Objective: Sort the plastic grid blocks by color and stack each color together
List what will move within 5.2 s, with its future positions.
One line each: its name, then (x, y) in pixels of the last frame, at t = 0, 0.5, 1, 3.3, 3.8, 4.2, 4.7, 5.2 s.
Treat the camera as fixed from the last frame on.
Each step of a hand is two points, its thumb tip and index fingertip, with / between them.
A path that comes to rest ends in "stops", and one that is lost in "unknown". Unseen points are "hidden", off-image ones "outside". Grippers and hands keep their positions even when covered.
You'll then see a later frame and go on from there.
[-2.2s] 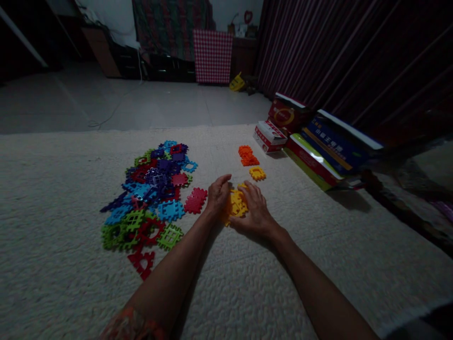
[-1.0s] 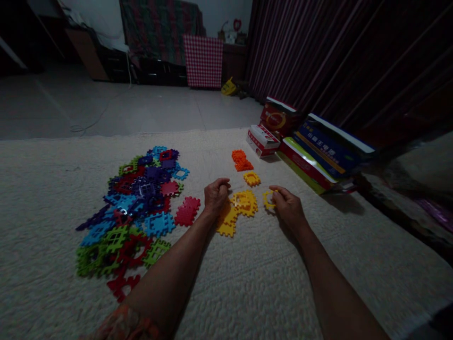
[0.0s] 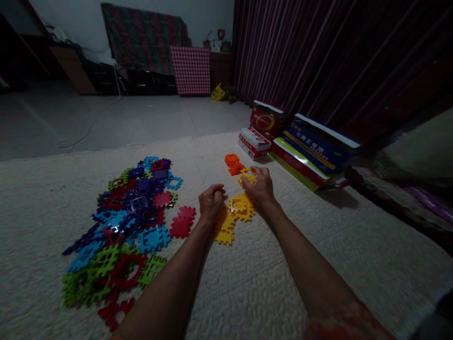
yellow block with cutout: (239, 205) (239, 205) (239, 205) (266, 197) (266, 200) (266, 202) (250, 175) (248, 178)
right hand: (243, 177)/(249, 168) (241, 181)/(246, 172) (238, 185)/(245, 171) (264, 202)/(257, 191) (261, 205)/(267, 199) (264, 208)/(267, 199) (247, 178)/(251, 169) (244, 181)/(247, 172)

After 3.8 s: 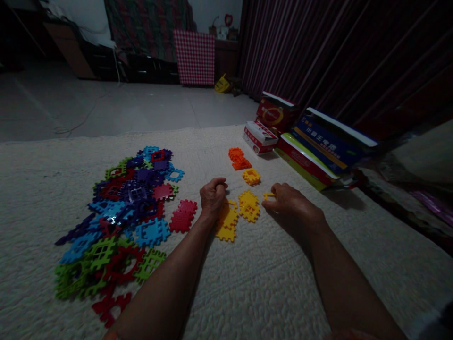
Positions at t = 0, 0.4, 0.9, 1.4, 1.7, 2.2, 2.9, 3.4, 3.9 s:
yellow block with cutout: (270, 197) (270, 199) (256, 171) (253, 174) stops
yellow window grid block: (248, 202) (248, 202) (248, 202) (248, 202) (248, 202) (248, 202) (244, 202) stops
left hand: (221, 186)/(227, 181) (221, 187)/(226, 181) (221, 187)/(226, 181) (221, 187)/(227, 181) (222, 187)/(227, 181) (221, 187)/(227, 181) (221, 187)/(226, 180) (227, 187)/(232, 182) (230, 193)/(238, 190)
right hand: (265, 202)/(271, 197) (267, 205)/(271, 196) (251, 174)/(256, 165) (248, 176)/(252, 167) (247, 177)/(251, 168) (260, 173)/(260, 170) (244, 209)/(246, 194) (243, 208)/(241, 196) (248, 201)/(246, 194)

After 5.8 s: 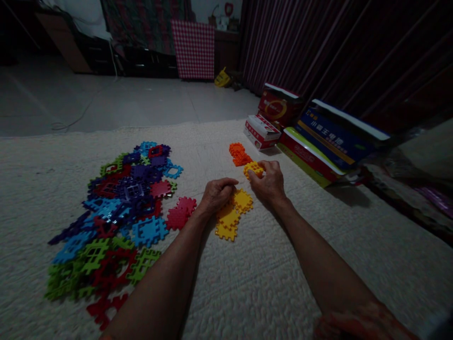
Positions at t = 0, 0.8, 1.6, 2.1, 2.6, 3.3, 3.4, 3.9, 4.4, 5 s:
solid yellow block: (243, 200) (243, 199) (251, 188) (268, 193) (259, 175) stops
solid yellow block: hidden hidden (243, 205) (243, 205) (243, 205) (243, 205) (243, 205) (243, 205) (259, 205) (258, 204)
left hand: (231, 187)/(239, 184) (229, 186)/(238, 183) (229, 185)/(236, 182) (229, 186)/(236, 182) (229, 186)/(236, 182) (229, 185)/(235, 182) (229, 184)/(235, 181) (225, 180)/(229, 175) stops
right hand: (250, 171)/(255, 164) (242, 207)/(238, 192) (253, 193)/(247, 189) (262, 196)/(266, 188) (254, 182)/(262, 167) (252, 184)/(263, 167) (254, 183)/(264, 168) (254, 197)/(251, 191) (257, 199)/(254, 207) (249, 207)/(255, 195)

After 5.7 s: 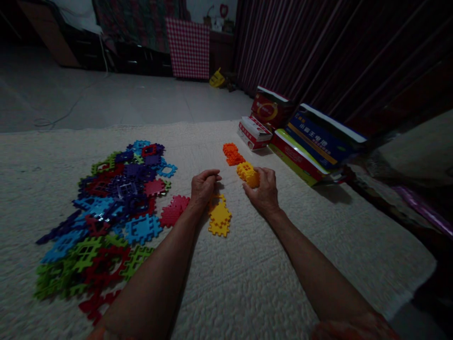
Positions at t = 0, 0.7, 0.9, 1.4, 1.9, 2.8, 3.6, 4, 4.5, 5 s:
solid yellow block: (221, 214) (220, 213) (220, 211) (242, 183) (255, 181) (254, 182) (254, 182) hidden hidden hidden
yellow open frame block: (219, 201) (219, 201) (219, 201) (219, 201) (219, 201) (217, 202) (223, 200) (258, 185) (257, 183) (256, 181)
right hand: (245, 183)/(253, 168) (215, 221)/(219, 207) (217, 220)/(219, 209) (235, 192)/(241, 178) (248, 187)/(259, 173) (219, 210)/(216, 195) (218, 206)/(217, 190) (252, 188)/(265, 170) stops

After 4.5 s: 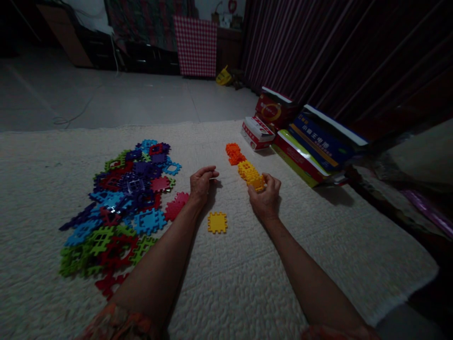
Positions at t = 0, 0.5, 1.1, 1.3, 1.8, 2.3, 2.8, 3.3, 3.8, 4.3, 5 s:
solid yellow block: (217, 222) (217, 222) (217, 223) (218, 223) (230, 206) (229, 202) (258, 186) stops
left hand: (214, 173)/(214, 169) (213, 173)/(215, 168) (212, 173)/(213, 167) (212, 172)/(212, 167) (213, 173)/(213, 167) (213, 173)/(214, 168) (213, 173)/(214, 168) (213, 173)/(215, 168) (212, 174)/(214, 168) (157, 198)/(167, 190) (152, 230)/(159, 212)
right hand: (251, 185)/(262, 174) (252, 185)/(263, 172) (223, 235)/(214, 219) (225, 230)/(218, 222) (235, 198)/(232, 189) (224, 206)/(229, 192) (251, 189)/(261, 174) (248, 192)/(248, 180) (232, 199)/(226, 199) (213, 203)/(211, 194) (170, 214)/(166, 199)

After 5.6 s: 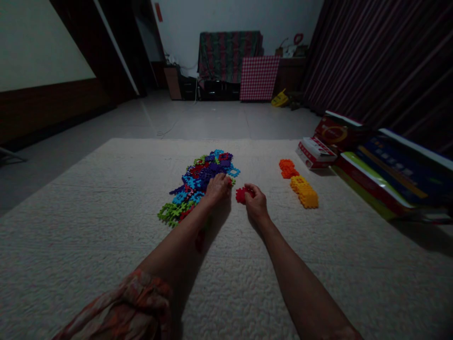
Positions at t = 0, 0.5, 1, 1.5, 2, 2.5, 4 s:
solid red block: (243, 195) (253, 195) (257, 190) (258, 190) (263, 174) stops
solid red block: (231, 182) (235, 183) (249, 182) (248, 180) (251, 172) (252, 170) (256, 169)
left hand: (226, 188)/(230, 182) (235, 187)/(234, 178) (247, 184)/(251, 182) (244, 183)/(249, 182) (249, 175)/(254, 172) (249, 172)/(254, 167) (251, 171)/(256, 164)
right hand: (246, 191)/(244, 185) (253, 191)/(253, 181) (255, 193)/(256, 183) (253, 193)/(261, 183) (258, 178)/(262, 170) stops

